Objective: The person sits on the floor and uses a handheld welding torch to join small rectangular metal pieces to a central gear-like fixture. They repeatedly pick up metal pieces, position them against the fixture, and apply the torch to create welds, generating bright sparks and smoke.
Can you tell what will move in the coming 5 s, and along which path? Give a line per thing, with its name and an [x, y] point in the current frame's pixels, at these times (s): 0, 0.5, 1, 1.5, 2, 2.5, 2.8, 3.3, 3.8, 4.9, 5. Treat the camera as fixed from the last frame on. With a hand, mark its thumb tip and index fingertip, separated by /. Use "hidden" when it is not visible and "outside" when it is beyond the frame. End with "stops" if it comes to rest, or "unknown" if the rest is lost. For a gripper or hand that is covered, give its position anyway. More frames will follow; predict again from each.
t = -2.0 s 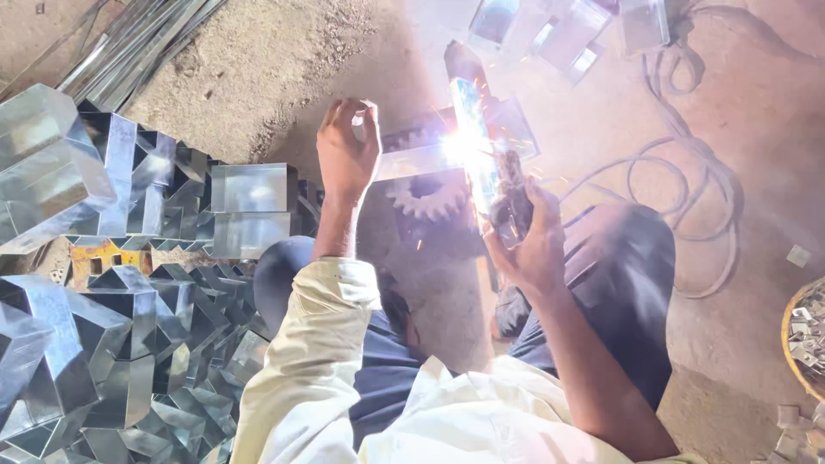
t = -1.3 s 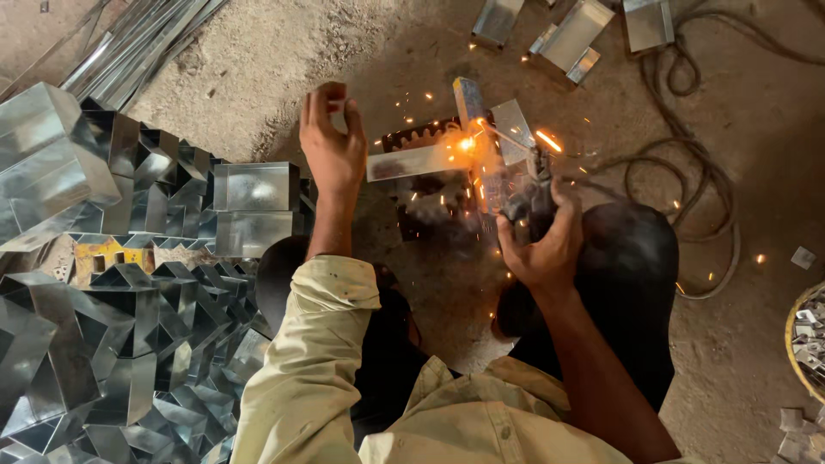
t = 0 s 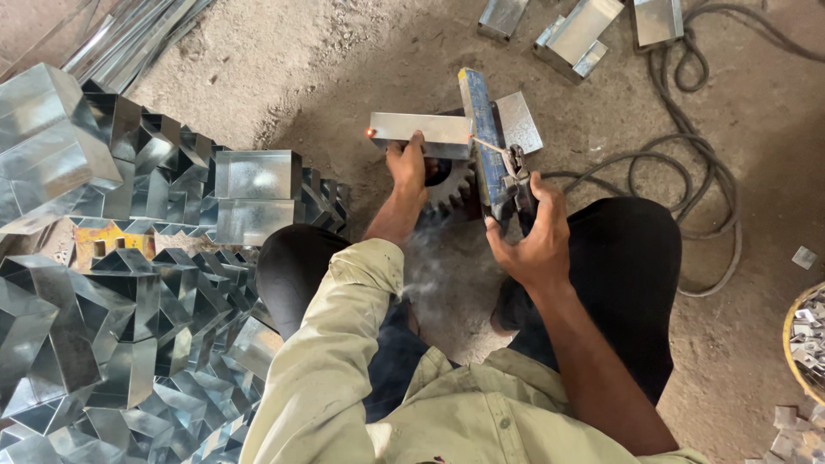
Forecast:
welding electrode holder: [520, 191] [518, 190] [518, 189] [516, 189] [547, 182] [572, 195] [562, 197] [504, 209] [502, 207] [564, 142] [562, 146]
folded sheet metal box: [420, 134] [420, 127] [429, 126] [428, 129] [416, 133] outside outside outside stops
folded sheet metal box: [255, 347] [255, 347] [255, 347] [255, 347] [255, 347] [256, 347] [256, 348] [256, 348] [257, 333] [353, 106] [405, 140]
left hand: [415, 133]/[415, 137] [395, 108]/[397, 131] [383, 106]/[387, 125] [376, 112]/[392, 124] [404, 133]/[410, 135] outside [220, 210]/[220, 209] [292, 339]/[285, 344] [301, 321]/[290, 321] [378, 126]/[338, 108] [417, 159]/[391, 128]
right hand: [490, 219]/[533, 178] [493, 215]/[536, 173] [492, 216]/[533, 171] [491, 212]/[533, 175] [505, 204]/[566, 168] [526, 206]/[594, 181] [516, 213]/[583, 179] [472, 230]/[520, 194] [467, 237]/[518, 194] [549, 160]/[548, 157] [532, 163]/[557, 146]

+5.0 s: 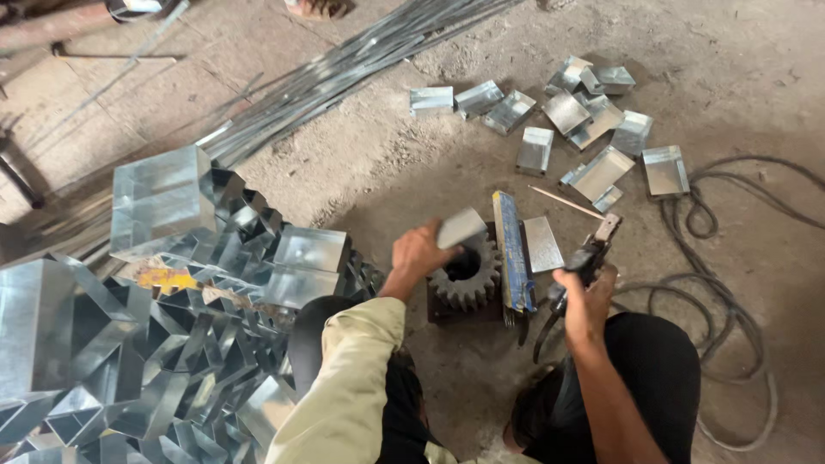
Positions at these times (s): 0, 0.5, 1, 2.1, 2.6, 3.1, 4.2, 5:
welding electrode holder: [588, 258] [540, 279] [540, 276] [538, 275] [554, 279] [567, 275] [537, 282] [556, 273]
folded sheet metal box: [458, 232] [460, 232] [474, 233] [474, 233] [469, 235] [464, 236] [461, 226] [465, 226]
left hand: [459, 252]/[441, 224] [458, 253]/[461, 221] [466, 221]/[460, 187] [434, 190]/[431, 180] [428, 183]/[420, 167] [467, 255]/[461, 223] [449, 222]/[439, 223] [412, 210]/[411, 215]
right hand: [561, 268]/[584, 258] [509, 297]/[549, 277] [513, 294]/[545, 277] [512, 295]/[545, 278] [519, 291]/[548, 279] [525, 291]/[567, 272] [510, 305]/[548, 280] [527, 295]/[552, 274]

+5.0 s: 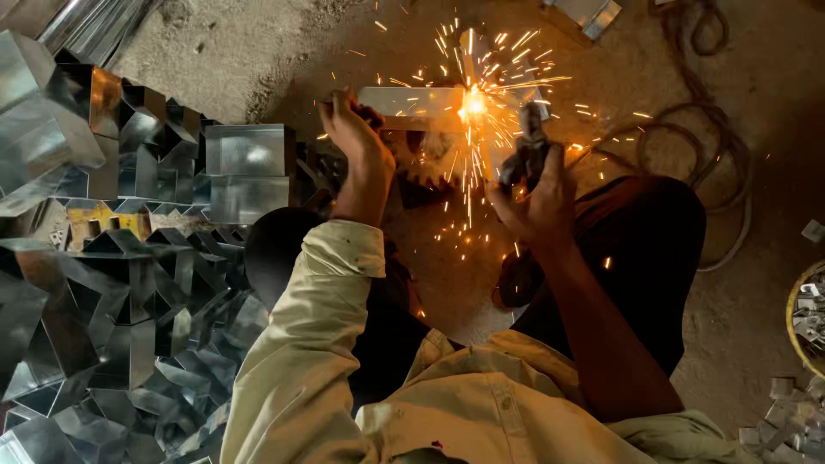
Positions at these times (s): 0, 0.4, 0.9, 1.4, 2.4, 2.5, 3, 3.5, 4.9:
folded sheet metal box: [411, 106] [410, 108] [409, 126] [420, 126] [421, 124] [421, 124] [421, 124] [421, 124] [419, 102]
left hand: [345, 92]/[344, 100] [389, 112]/[396, 118] [428, 157]/[417, 141] [421, 116]/[429, 106] [379, 68]/[379, 48] [360, 50]/[357, 28] [192, 128]/[94, 75] [142, 218]/[11, 201] [418, 104]/[413, 101]
right hand: [496, 181]/[525, 150] [492, 184]/[540, 142] [495, 181]/[542, 137] [488, 183]/[533, 145] [493, 179]/[532, 155] [491, 179]/[535, 153] [491, 176]/[532, 151] [496, 178]/[524, 154] [490, 180]/[535, 150]

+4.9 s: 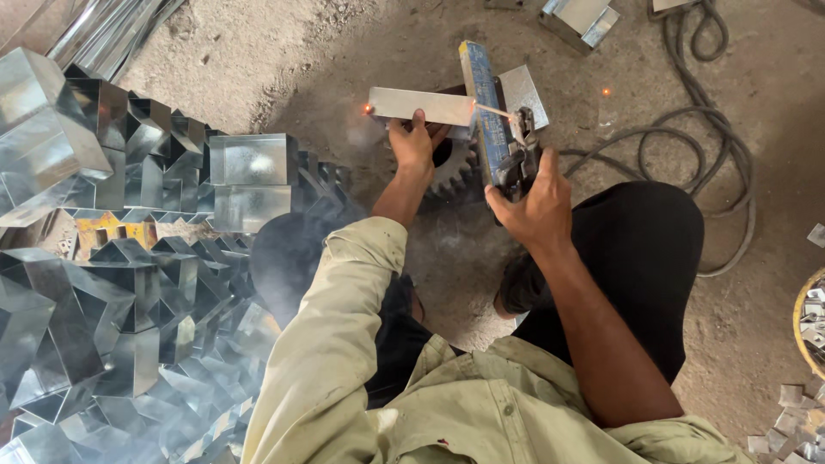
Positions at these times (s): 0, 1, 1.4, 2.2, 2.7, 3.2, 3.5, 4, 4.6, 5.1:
welding electrode holder: [522, 157] [515, 162] [521, 160] [538, 153] [519, 151] [489, 159] [475, 159] [505, 149] [521, 149] [513, 151]
folded sheet metal box: [420, 110] [413, 107] [416, 109] outside hidden hidden hidden hidden hidden hidden
folded sheet metal box: hidden hidden hidden hidden hidden [288, 296] [294, 301] [207, 189] [420, 127] [419, 124]
left hand: [419, 111]/[414, 108] [349, 79]/[348, 87] [351, 97]/[359, 105] outside [253, 224]/[232, 217] [311, 301]/[293, 298] [294, 325]/[290, 330] [237, 254]/[224, 247] [421, 152]/[415, 108] [430, 125]/[413, 81]
right hand: [489, 187]/[533, 158] [490, 190]/[523, 160] [495, 186]/[530, 163] [502, 178]/[547, 159] [489, 183]/[541, 136] [464, 188]/[499, 143] [452, 190]/[485, 145] [473, 180]/[520, 127] [484, 172]/[538, 130] [480, 179]/[526, 134]

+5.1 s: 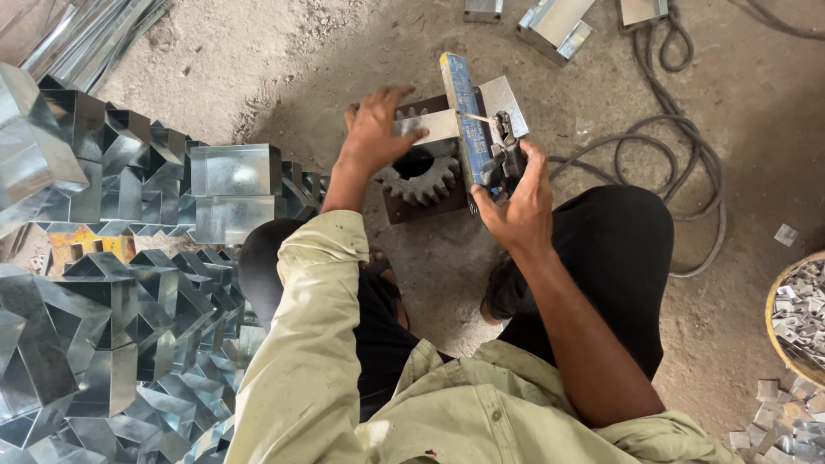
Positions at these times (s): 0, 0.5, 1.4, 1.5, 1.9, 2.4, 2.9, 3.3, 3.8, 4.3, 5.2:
welding electrode holder: [508, 157] [509, 154] [508, 156] [507, 154] [523, 147] [524, 154] [502, 154] [500, 147] [503, 145] [500, 154] [520, 144]
folded sheet metal box: [415, 130] [406, 134] [406, 134] [406, 134] [406, 134] [405, 79] [400, 111] [400, 100] [393, 109] stops
left hand: [423, 133]/[407, 89] [344, 65]/[344, 61] [343, 62]/[347, 62] [344, 63]/[344, 61] [352, 73]/[341, 51] [416, 113]/[394, 97] [398, 113]/[386, 107] [381, 102]/[402, 119] [285, 98]/[315, 104] [303, 108]/[331, 114] [324, 114]/[343, 125]
right hand: [476, 185]/[521, 141] [477, 184]/[527, 140] [477, 185]/[518, 141] [480, 185]/[520, 142] [488, 174]/[537, 139] [485, 176]/[537, 134] [474, 182]/[520, 133] [472, 179]/[518, 127] [473, 175]/[522, 124] [471, 184]/[513, 132] [485, 173]/[524, 131]

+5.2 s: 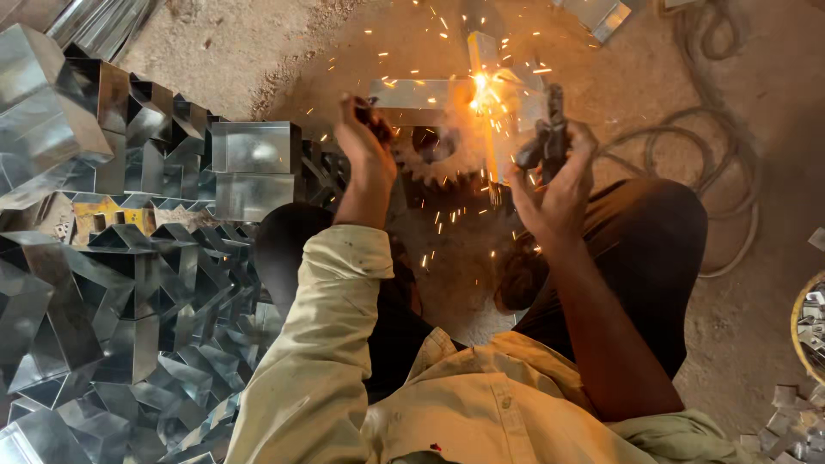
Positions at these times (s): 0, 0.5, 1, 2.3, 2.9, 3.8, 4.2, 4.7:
welding electrode holder: [550, 135] [539, 144] [551, 150] [532, 149] [542, 148] [539, 158] [542, 147] [541, 142]
folded sheet metal box: [420, 101] [409, 111] [428, 98] [430, 122] [430, 122] [430, 122] [430, 122] [441, 122]
left hand: [347, 96]/[366, 109] [401, 89]/[410, 93] [436, 132]/[444, 117] [171, 356]/[85, 380] [168, 423]/[130, 433] unknown
right hand: [511, 164]/[557, 122] [501, 166]/[557, 120] [511, 168]/[575, 125] [498, 178]/[550, 133] [503, 177]/[556, 135] [512, 177]/[556, 132] [507, 174]/[555, 134] [503, 171]/[562, 128]

